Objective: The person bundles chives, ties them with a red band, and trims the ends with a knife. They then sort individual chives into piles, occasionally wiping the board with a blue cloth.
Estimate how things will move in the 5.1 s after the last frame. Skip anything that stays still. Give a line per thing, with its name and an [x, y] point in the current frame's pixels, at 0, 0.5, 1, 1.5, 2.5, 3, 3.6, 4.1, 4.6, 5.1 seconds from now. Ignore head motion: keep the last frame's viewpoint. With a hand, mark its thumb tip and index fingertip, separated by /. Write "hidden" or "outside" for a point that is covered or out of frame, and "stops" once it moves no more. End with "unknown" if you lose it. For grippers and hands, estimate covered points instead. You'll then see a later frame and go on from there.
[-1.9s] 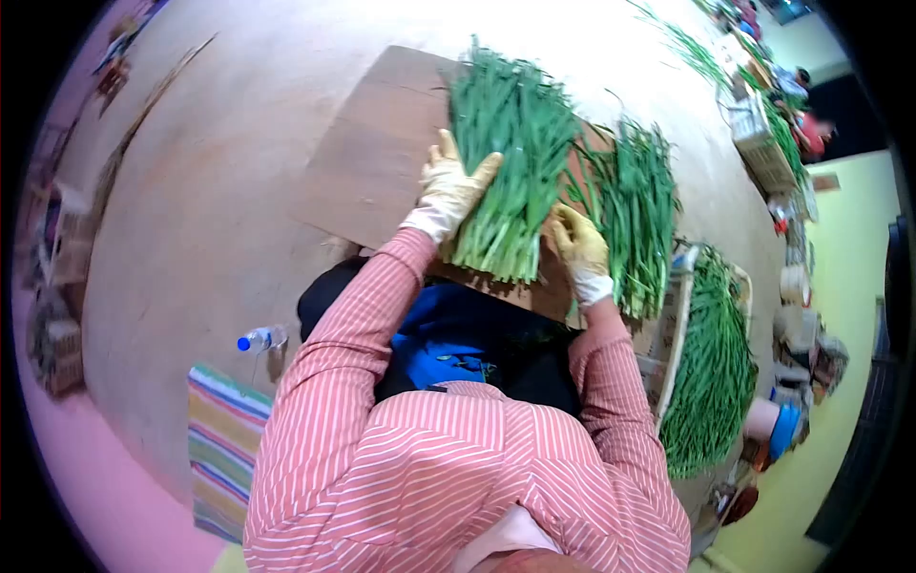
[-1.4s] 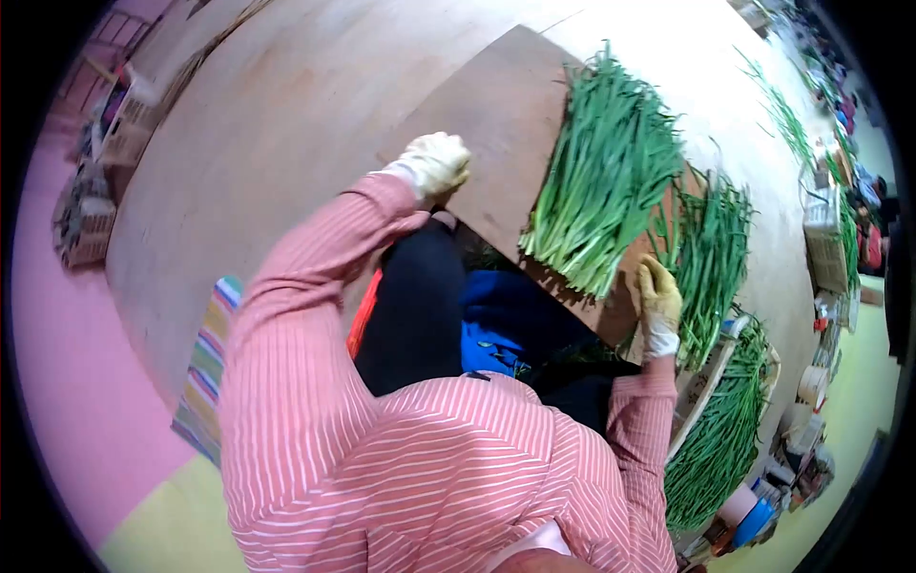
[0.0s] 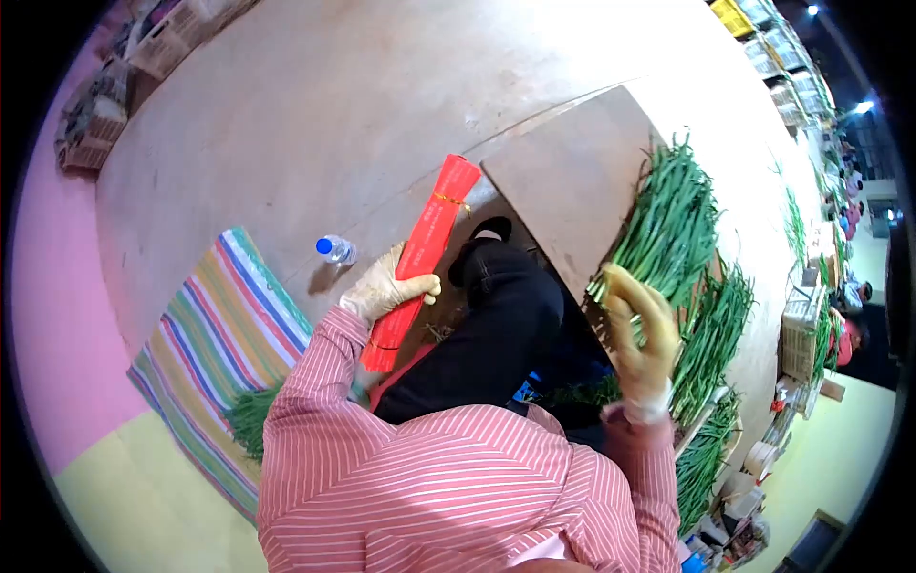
bundle of red ties: [422, 258] [488, 306] [488, 306] [476, 304] [476, 337] [476, 337] [476, 337] [476, 337] [476, 337] hidden
single red tie band: hidden hidden hidden [613, 262] [615, 213] [597, 218] [573, 227] [579, 235] [570, 231] [575, 208]
left hand: [438, 283]/[432, 256] [495, 359]/[507, 327] [493, 348]/[511, 319] [464, 354]/[483, 332] [678, 213]/[659, 210] [617, 181]/[608, 189] [591, 146]/[582, 145] [602, 174]/[604, 132] [591, 225]/[607, 184] [635, 219]/[614, 186]
right hand: [615, 301]/[619, 274] [550, 303]/[631, 222] [577, 293]/[606, 263] [722, 253]/[724, 241] [729, 272]/[738, 244] [593, 324]/[571, 325] [575, 326]/[557, 332] [576, 306]/[553, 310] [575, 300]/[546, 312] [689, 326]/[673, 327]

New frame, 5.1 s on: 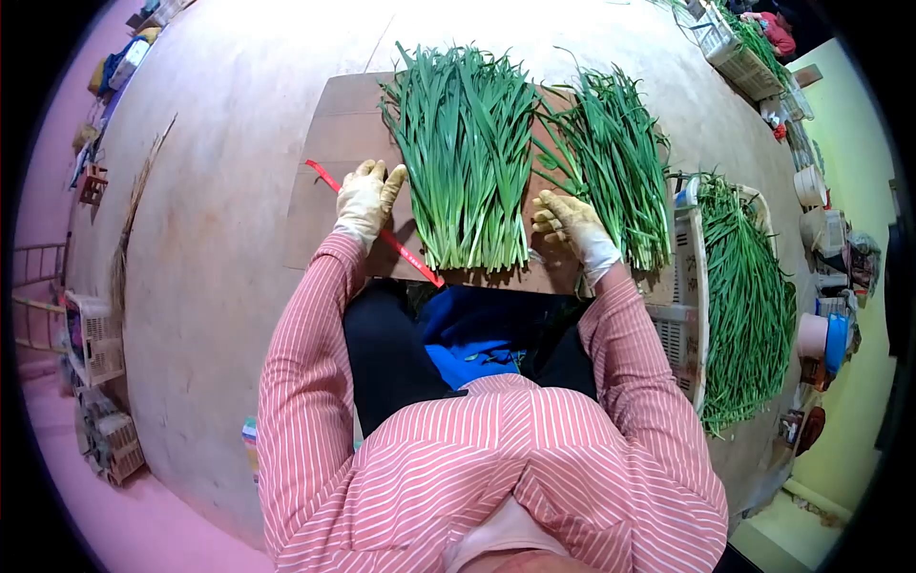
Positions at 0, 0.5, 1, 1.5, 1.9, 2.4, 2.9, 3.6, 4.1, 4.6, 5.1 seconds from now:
bunch of green chives: [464, 158] [470, 158] [470, 145] [463, 141] [460, 139] [454, 132] [446, 138] [445, 47] [503, 57] [493, 60] [408, 136]
left hand: [404, 172]/[379, 162] [445, 150]/[424, 163] [454, 125]/[458, 151] [465, 133]/[460, 153] [461, 132]/[472, 150] [453, 136]/[461, 135] [445, 130]/[459, 141] [441, 124]/[415, 68] [440, 165]/[440, 123] [443, 156]/[440, 111] [369, 164]/[386, 152]
right hand: [546, 193]/[540, 207] [503, 169]/[513, 190] [505, 170]/[467, 155] [478, 148]/[457, 156] [469, 148]/[452, 162] [453, 155]/[446, 151] [453, 140]/[442, 150] [441, 123]/[423, 95] [467, 157]/[457, 138] [470, 160]/[433, 131] [356, 187]/[355, 186]

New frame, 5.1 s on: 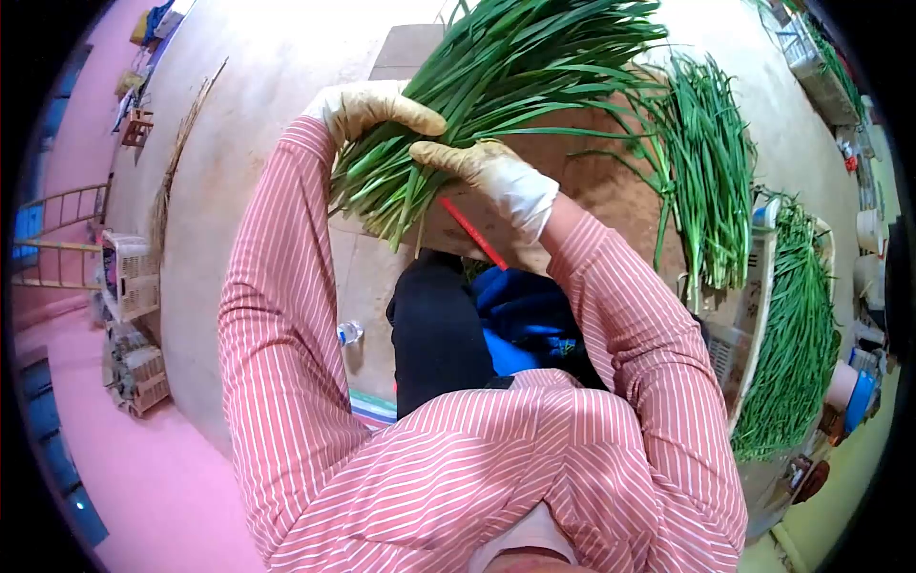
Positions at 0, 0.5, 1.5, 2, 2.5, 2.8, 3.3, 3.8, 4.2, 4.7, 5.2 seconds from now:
bunch of green chives: [484, 97] [487, 126] [487, 128] [497, 131] [485, 131] [488, 128] [495, 146] [505, 155] [503, 153] [494, 152] [474, 159]
single red tie band: [461, 222] [461, 222] [461, 222] [461, 222] [461, 222] [434, 228] [449, 226] [411, 254] [385, 250] [385, 226] [393, 229]
left hand: [435, 127]/[456, 114] [437, 140]/[447, 146] [433, 178]/[429, 112] [432, 201]/[423, 112] [431, 200]/[421, 112] [427, 201]/[421, 113] [447, 230]/[437, 141] [456, 250]/[439, 152] [447, 251]/[440, 153] [449, 239]/[445, 197] [401, 211]/[422, 171]
right hand: [417, 155]/[415, 151] [422, 158]/[420, 166] [435, 160]/[445, 206] [499, 244]/[487, 209] [498, 275]/[454, 230] [471, 248]/[441, 214] [469, 238]/[459, 223] [458, 241]/[448, 225] [445, 223]/[435, 213] [425, 197]/[423, 183] [422, 193]/[428, 177]

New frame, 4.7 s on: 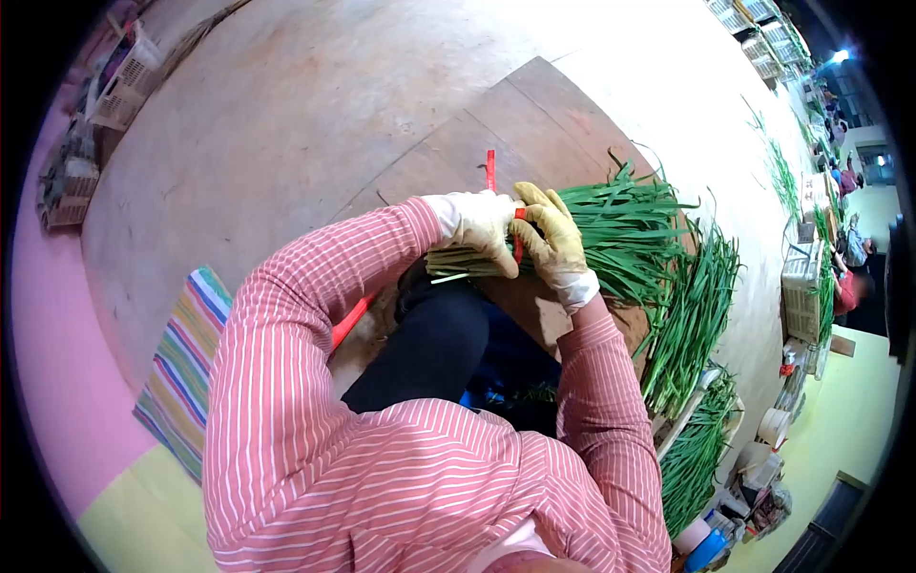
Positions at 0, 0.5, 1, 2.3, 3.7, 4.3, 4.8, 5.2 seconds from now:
bunch of green chives: [590, 232] [572, 226] [575, 227] [587, 231] [634, 215] [567, 203] [581, 205] [586, 217]
single red tie band: [518, 244] [518, 252] [520, 247] [518, 252] [625, 256] [573, 276] [575, 270] [581, 260]
left hand: [506, 271]/[514, 231] [478, 219]/[521, 202] [489, 168]/[481, 170] [518, 215]/[514, 214] [612, 259]/[626, 250] [611, 264]/[621, 262] [614, 268]/[614, 267] [613, 255]/[610, 258]
right hand: [514, 225]/[517, 213] [510, 220]/[518, 208] [510, 222]/[516, 198] [509, 228]/[518, 217] [615, 283]/[618, 246] [572, 310]/[631, 251] [572, 301]/[628, 263] [659, 322]/[658, 309]

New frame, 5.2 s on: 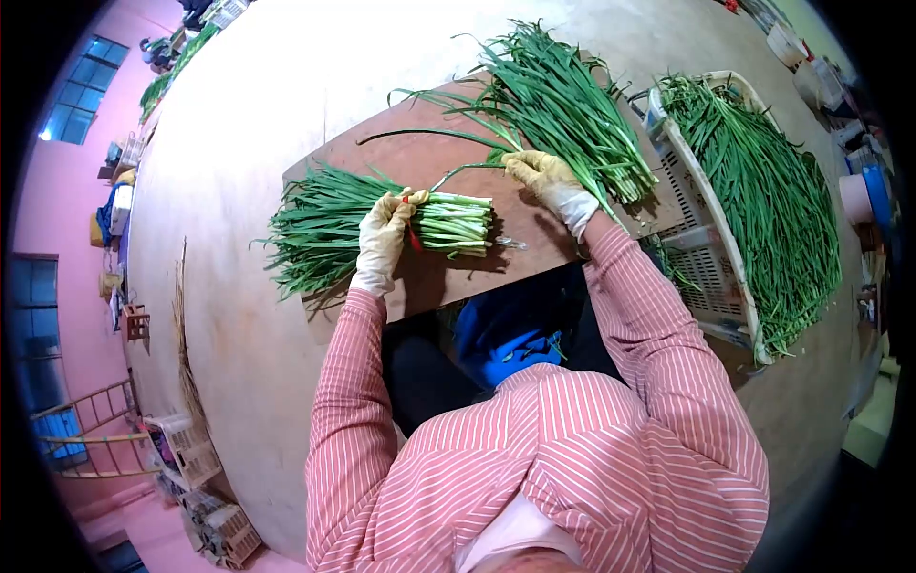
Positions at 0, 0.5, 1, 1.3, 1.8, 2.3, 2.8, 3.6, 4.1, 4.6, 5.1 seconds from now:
bunch of green chives: [358, 225] [352, 222] [326, 228] [252, 247] [300, 363] [342, 394] [356, 367] [382, 361] [381, 351] [394, 385] [395, 400]
single red tie band: [411, 229] [414, 234] [382, 230] [269, 251] [264, 351] [319, 386] [337, 357] [368, 349] [366, 342] [361, 369] [375, 382]
left hand: [408, 203]/[412, 206] [417, 205]/[420, 204] [371, 196]/[378, 200] [184, 284]/[185, 245] [262, 362]/[244, 331] [269, 381]/[268, 345] [278, 355]/[283, 326] [296, 332]/[299, 308] [293, 332]/[304, 300] [280, 346]/[283, 301] [287, 351]/[291, 314]
right hand: [502, 170]/[500, 161] [441, 247]/[439, 180] [423, 247]/[399, 167] [343, 209]/[309, 85] [306, 356]/[314, 313] [224, 425]/[205, 405] [154, 432]/[177, 414] [192, 409]/[184, 406] [179, 304]/[91, 253] [259, 416]/[241, 418] [275, 442]/[262, 431]

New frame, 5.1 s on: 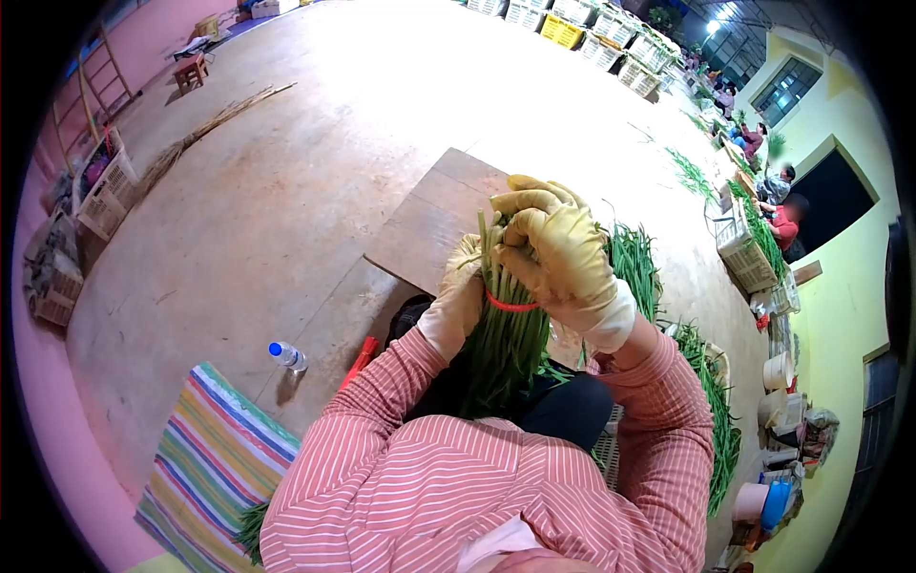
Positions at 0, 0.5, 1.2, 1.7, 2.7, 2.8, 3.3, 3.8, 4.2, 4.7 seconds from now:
bunch of green chives: [505, 327] [509, 332] [501, 284] [499, 188] [479, 233] [476, 231] [482, 229] [486, 233] stops
single red tie band: [510, 305] [508, 316] [499, 278] [537, 204] hidden hidden [539, 262] [529, 275] stops
left hand: [490, 234]/[508, 224] [489, 242]/[506, 230] [476, 215]/[497, 207] [552, 180]/[549, 187] [533, 262]/[536, 256] [532, 262]/[536, 255] [536, 264]/[540, 260] [529, 270]/[534, 263] stops
right hand: [499, 257]/[508, 243] [496, 271]/[505, 260] [626, 184]/[626, 170] [648, 273]/[649, 273] [538, 260]/[535, 255] [539, 259]/[536, 256] [545, 258]/[542, 260] [534, 262]/[531, 266] stops

